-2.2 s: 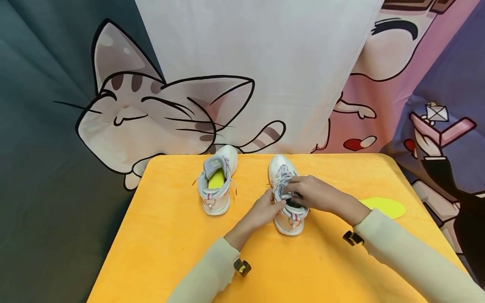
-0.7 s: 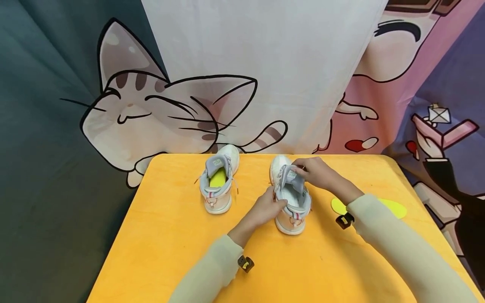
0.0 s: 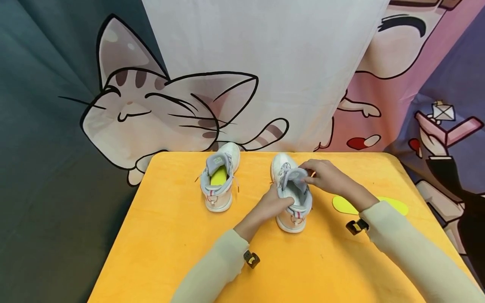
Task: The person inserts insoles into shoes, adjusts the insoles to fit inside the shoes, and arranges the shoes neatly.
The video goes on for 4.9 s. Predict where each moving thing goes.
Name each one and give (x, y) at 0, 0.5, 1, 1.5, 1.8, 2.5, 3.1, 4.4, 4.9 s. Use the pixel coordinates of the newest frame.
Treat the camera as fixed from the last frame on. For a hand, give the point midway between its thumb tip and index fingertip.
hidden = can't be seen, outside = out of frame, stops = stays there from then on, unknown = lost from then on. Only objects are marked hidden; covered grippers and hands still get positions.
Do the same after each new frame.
left hand: (291, 190) (286, 191) (292, 189) (293, 190) (292, 193) (285, 180) (284, 179) (287, 179) (285, 188)
right hand: (299, 177) (299, 169) (287, 175) (280, 173) (282, 170) (302, 187) (304, 191) (305, 194) (302, 189)

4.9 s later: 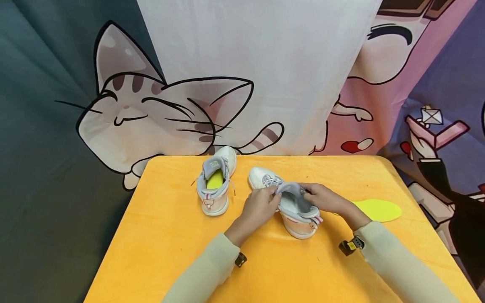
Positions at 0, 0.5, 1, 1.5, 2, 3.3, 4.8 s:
left hand: (281, 191) (290, 185) (288, 185) (289, 192) (287, 191) (270, 204) (254, 221)
right hand: (298, 192) (302, 195) (302, 199) (304, 206) (313, 200) (344, 210) (367, 209)

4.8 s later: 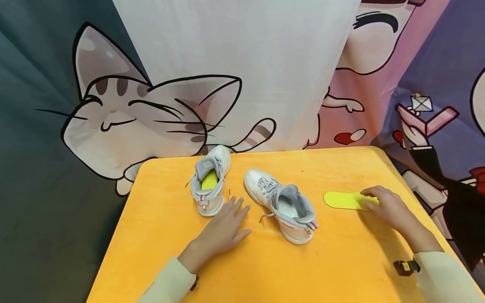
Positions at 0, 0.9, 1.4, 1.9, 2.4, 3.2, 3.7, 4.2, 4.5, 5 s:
yellow insole: (358, 201) (358, 200) (358, 199) (358, 195) (341, 179) (290, 174) (277, 182) (274, 177) stops
left hand: (250, 220) (239, 221) (240, 219) (242, 217) (241, 203) (265, 170) (271, 180) (267, 176) stops
right hand: (362, 200) (363, 208) (368, 209) (372, 200) (357, 183) (309, 173) (293, 179) (296, 176) (299, 171) (296, 177)

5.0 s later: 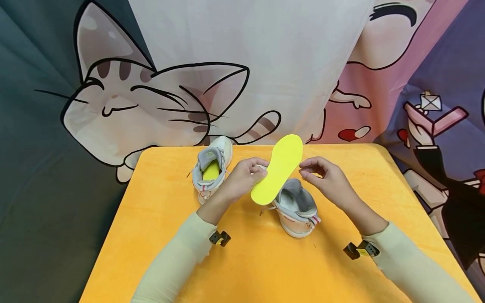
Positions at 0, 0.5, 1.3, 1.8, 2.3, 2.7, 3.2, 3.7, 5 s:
yellow insole: (278, 169) (283, 171) (279, 187) (283, 178) (284, 169) (289, 170) (289, 173) (292, 170) (339, 185)
left hand: (269, 169) (274, 173) (270, 151) (258, 150) (256, 152) (265, 158) (264, 163) (267, 165) (289, 187)
right hand: (300, 171) (292, 171) (288, 183) (285, 171) (278, 166) (281, 168) (280, 171) (282, 173) (331, 187)

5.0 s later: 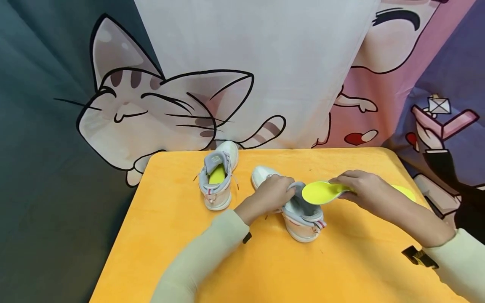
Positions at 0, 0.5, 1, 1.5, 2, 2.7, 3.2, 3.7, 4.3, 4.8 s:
white and peach sneaker: (291, 205) (296, 200) (296, 196) (292, 196) (290, 196) (288, 195) stops
yellow insole: (345, 189) (353, 182) (342, 179) (330, 181) (318, 183) (310, 188) (310, 188) (308, 187) (307, 188) (304, 189)
left hand: (294, 191) (291, 182) (287, 181) (286, 179) (287, 179) (288, 180) (278, 185) (265, 188) stops
right hand: (337, 191) (342, 183) (333, 183) (322, 187) (306, 187) (308, 193) (320, 197) (321, 196) (319, 194) (314, 196)

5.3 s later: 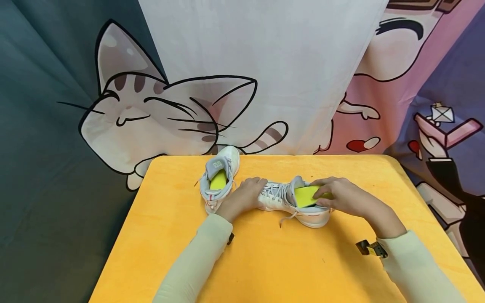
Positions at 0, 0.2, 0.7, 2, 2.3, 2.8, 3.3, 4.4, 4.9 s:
right hand: (316, 204) (316, 203) (319, 194) (314, 197) (321, 190) (323, 193) (315, 196) (312, 213) (309, 216)

